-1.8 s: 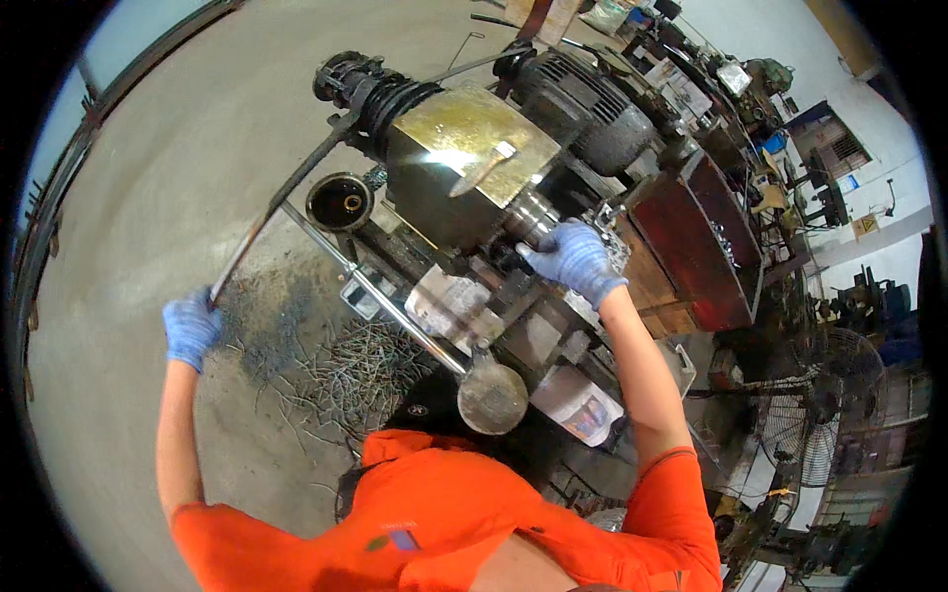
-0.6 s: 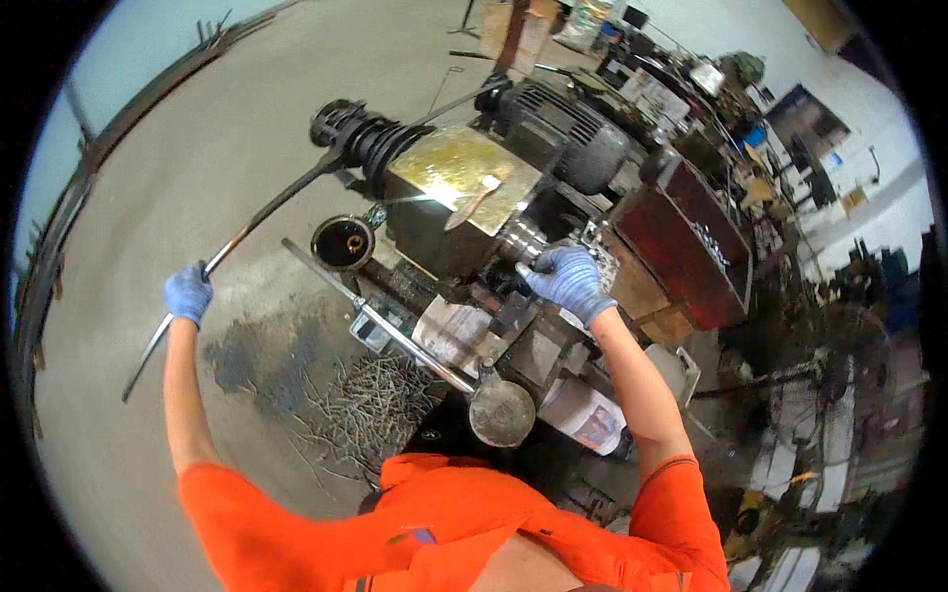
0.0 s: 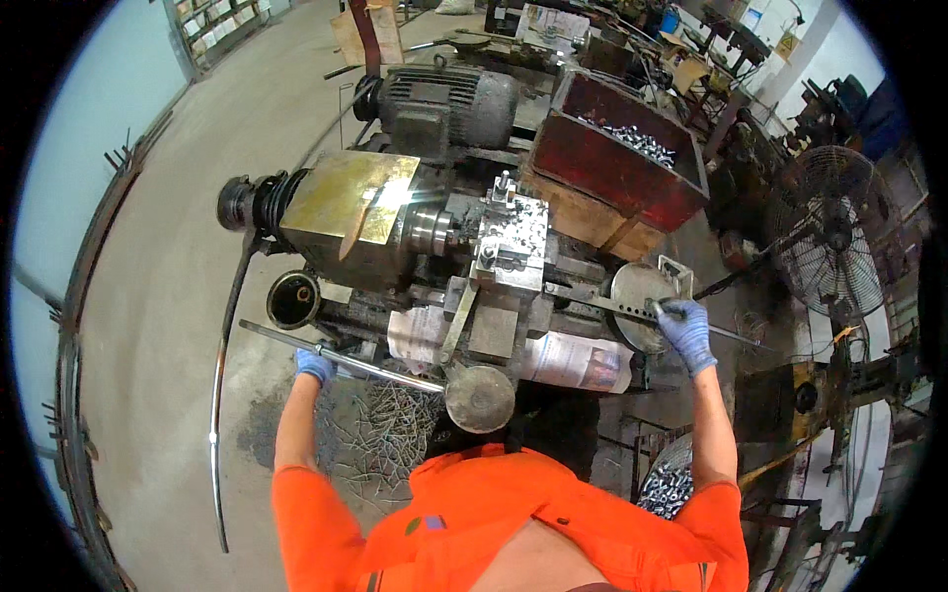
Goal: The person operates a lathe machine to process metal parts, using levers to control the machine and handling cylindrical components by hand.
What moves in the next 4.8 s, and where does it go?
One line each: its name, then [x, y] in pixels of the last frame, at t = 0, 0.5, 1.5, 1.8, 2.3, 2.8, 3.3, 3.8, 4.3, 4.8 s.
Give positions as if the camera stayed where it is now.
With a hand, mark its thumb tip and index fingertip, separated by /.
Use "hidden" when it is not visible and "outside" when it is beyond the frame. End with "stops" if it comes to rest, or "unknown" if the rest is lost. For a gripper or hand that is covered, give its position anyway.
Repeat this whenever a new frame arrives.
steel feed lever on large disc: [735, 336] [708, 329] [694, 406] stops
left hand: [335, 359]/[330, 357] [275, 339]/[275, 340] [280, 326]/[283, 327] stops
right hand: [657, 306]/[663, 306] [721, 341]/[729, 331] [708, 468]/[717, 468] [709, 470]/[718, 472] [706, 470]/[716, 472] [709, 472]/[716, 476] [704, 473]/[716, 477] stops

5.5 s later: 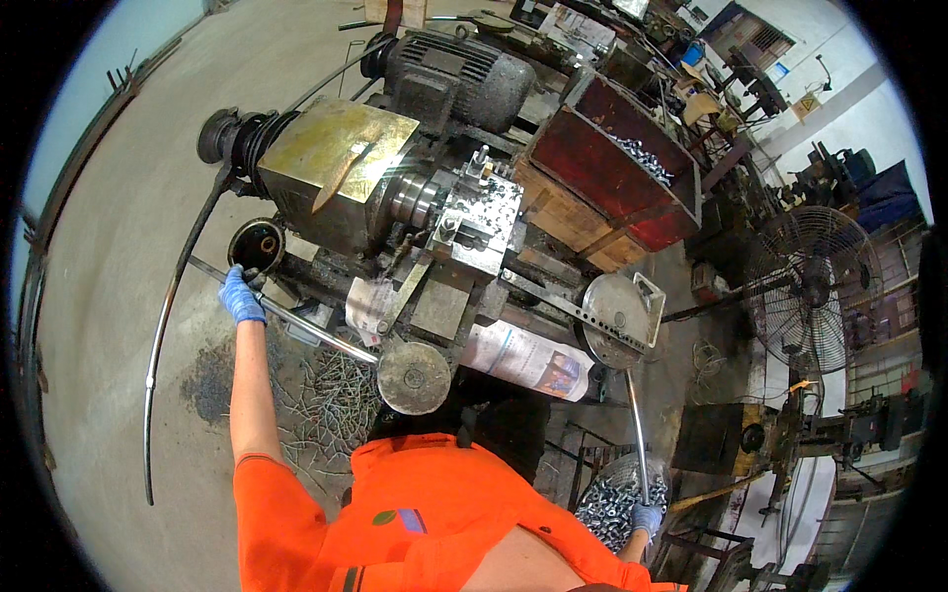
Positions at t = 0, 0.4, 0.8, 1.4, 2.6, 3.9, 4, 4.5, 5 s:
steel feed lever on large disc: [638, 432] [639, 433] [637, 433] [635, 438] [633, 443] [693, 365] stops
small cylindrical metal part: hidden hidden hidden hidden hidden [436, 212] [436, 212] [436, 212] [467, 200]
left hand: [239, 264]/[244, 265] [239, 263]/[243, 264] [239, 263]/[244, 264] [238, 263]/[243, 265] [233, 264]/[239, 265] [310, 316]/[297, 314] [312, 315]/[300, 315] [290, 325]/[283, 322] [162, 308]/[158, 319]
right hand: [640, 506]/[648, 511] [637, 507]/[647, 514] [634, 507]/[645, 514] [633, 508]/[641, 516] [625, 463]/[646, 462] [619, 410]/[630, 412] [614, 411]/[624, 413] [601, 309]/[608, 307] [395, 222]/[428, 216]

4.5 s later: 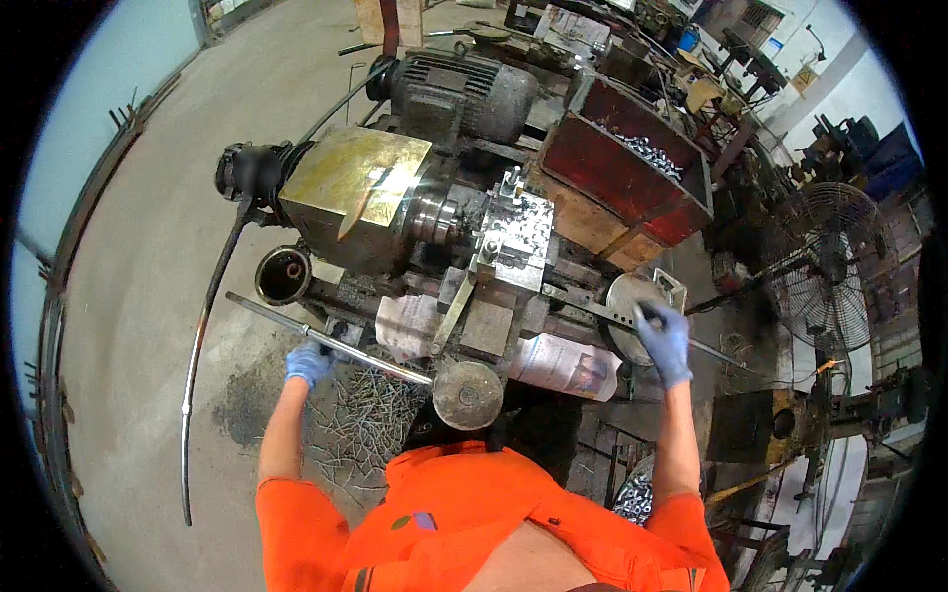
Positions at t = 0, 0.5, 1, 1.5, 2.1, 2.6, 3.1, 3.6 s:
long curved metal clamping lever: [200, 333] [201, 334] [243, 347] [233, 322] [233, 361] [233, 361] [233, 361] hidden
wooden-handled brush: [360, 204] [360, 204] [360, 204] [360, 204] [378, 214] [449, 259] [368, 193] [361, 198]
small cylindrical metal part: [462, 228] [492, 214] [525, 200] [559, 185] [625, 317] [638, 361] [656, 397] [697, 482]
left hand: [327, 350]/[318, 346] [195, 346]/[191, 356] [251, 372]/[241, 387] [260, 321]/[238, 303] [376, 240]/[370, 218] [444, 272]/[440, 259] [366, 214]/[358, 197] [356, 306]/[342, 297]
right hand: [636, 313]/[642, 309] [435, 245]/[465, 236] [439, 245]/[469, 236] [549, 194]/[566, 193] [616, 322]/[628, 306] [637, 362]/[646, 351] [653, 392]/[661, 389] [701, 471]/[699, 479]

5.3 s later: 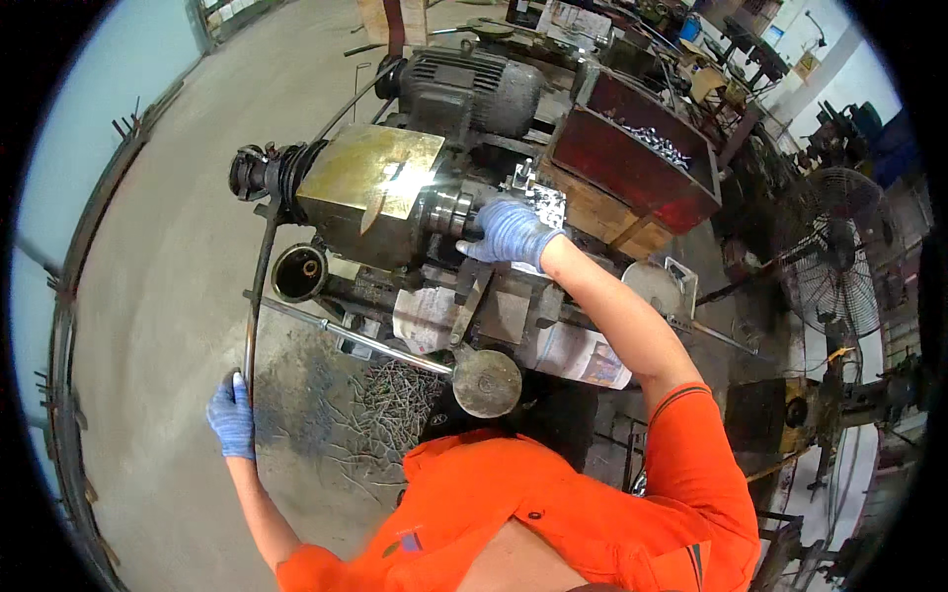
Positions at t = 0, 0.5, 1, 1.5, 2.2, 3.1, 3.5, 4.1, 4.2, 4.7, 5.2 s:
long curved metal clamping lever: [249, 364] [249, 357] [250, 376] [197, 329] [238, 357] stops
steel feed lever on large disc: [726, 340] [726, 340] [726, 340] [726, 340] hidden [699, 395] [692, 406] stops
left hand: [235, 376]/[234, 371] [239, 378]/[239, 373] [249, 411]/[240, 406] [185, 379]/[179, 368] [338, 329]/[331, 328] [274, 295]/[283, 303] [285, 295]/[287, 299] stops
right hand: [464, 249]/[489, 232] [448, 237]/[474, 225] [438, 197]/[462, 204] [439, 197]/[463, 201] [692, 307]/[693, 311] [698, 409]/[707, 414] [702, 465]/[707, 469] stops

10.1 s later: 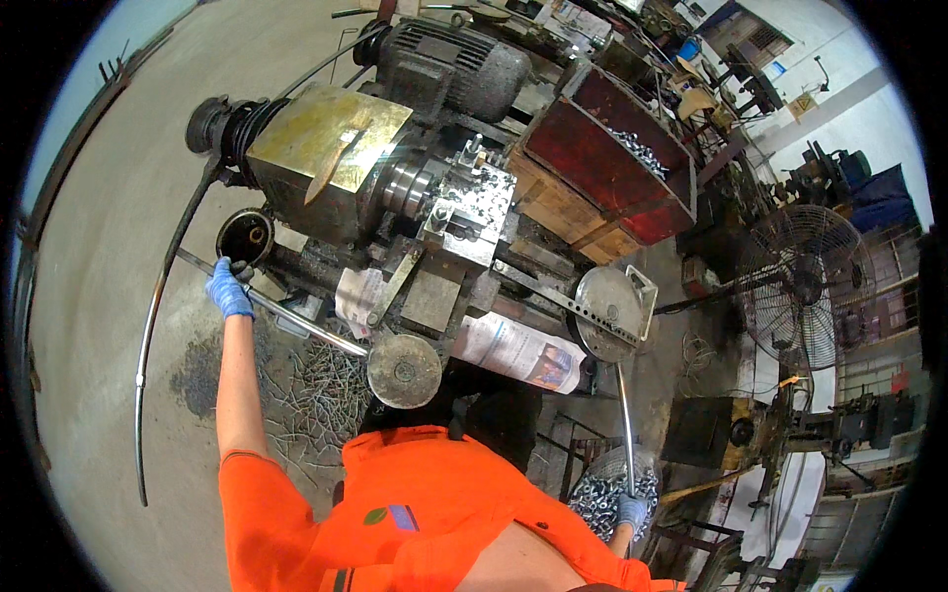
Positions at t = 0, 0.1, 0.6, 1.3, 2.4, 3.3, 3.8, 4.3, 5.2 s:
long curved metal clamping lever: [151, 314] [151, 314] [151, 314] [151, 314] [151, 314] [156, 297] [188, 327] [179, 273] [172, 309]
steel feed lever on large disc: [627, 425] [627, 425] [626, 425] [671, 355] [681, 371] stops
wooden-handled brush: [332, 164] [332, 164] [332, 164] [332, 164] [332, 164] [332, 164] [332, 164] [332, 164] [245, 167]
small cylindrical metal part: hidden hidden hidden [421, 192] [421, 192] [421, 192] [420, 188] [420, 184] [599, 304]
left hand: [225, 256]/[230, 258] [226, 256]/[230, 257] [225, 255]/[231, 258] [231, 258]/[238, 263] [290, 321]/[285, 316] [144, 302]/[143, 302] [194, 336]/[185, 355] [210, 279]/[202, 262] [237, 183]/[232, 170]
right hand: [625, 497]/[631, 501] [624, 497]/[632, 502] [620, 486]/[631, 488] [668, 359]/[687, 356] [562, 241]/[571, 258] [445, 178]/[458, 180] [395, 212]/[423, 206] [407, 195]/[440, 189] [585, 299]/[594, 286]

